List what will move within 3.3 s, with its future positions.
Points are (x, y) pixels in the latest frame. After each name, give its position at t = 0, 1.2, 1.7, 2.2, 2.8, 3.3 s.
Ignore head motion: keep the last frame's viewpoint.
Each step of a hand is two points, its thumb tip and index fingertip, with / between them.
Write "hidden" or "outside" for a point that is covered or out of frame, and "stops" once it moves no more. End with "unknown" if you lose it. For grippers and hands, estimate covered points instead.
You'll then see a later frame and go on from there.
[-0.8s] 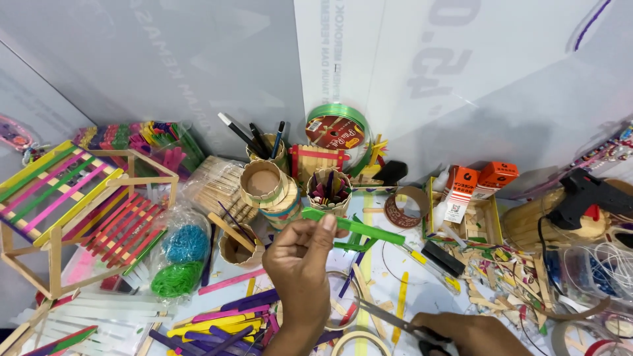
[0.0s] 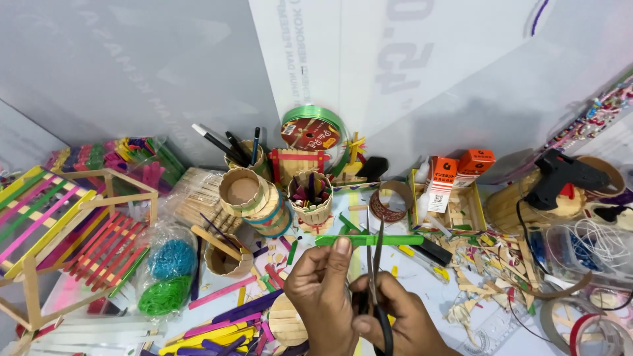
black-handled scissors: (375, 295) (371, 281) (375, 281) (379, 282) (375, 283) (408, 279)
green craft stick: (368, 240) (372, 238) (376, 237) (381, 241) (353, 248) (370, 261)
left hand: (344, 243)/(347, 254) (345, 241)/(351, 248) (349, 237)/(357, 247) (357, 240)/(363, 248) (358, 246)/(363, 253) (376, 264)/(373, 269)
right hand: (358, 320)/(357, 290) (352, 296)/(356, 290) (355, 295)/(362, 293) (358, 295)/(366, 297) (359, 287)/(363, 306) (403, 325)/(388, 281)

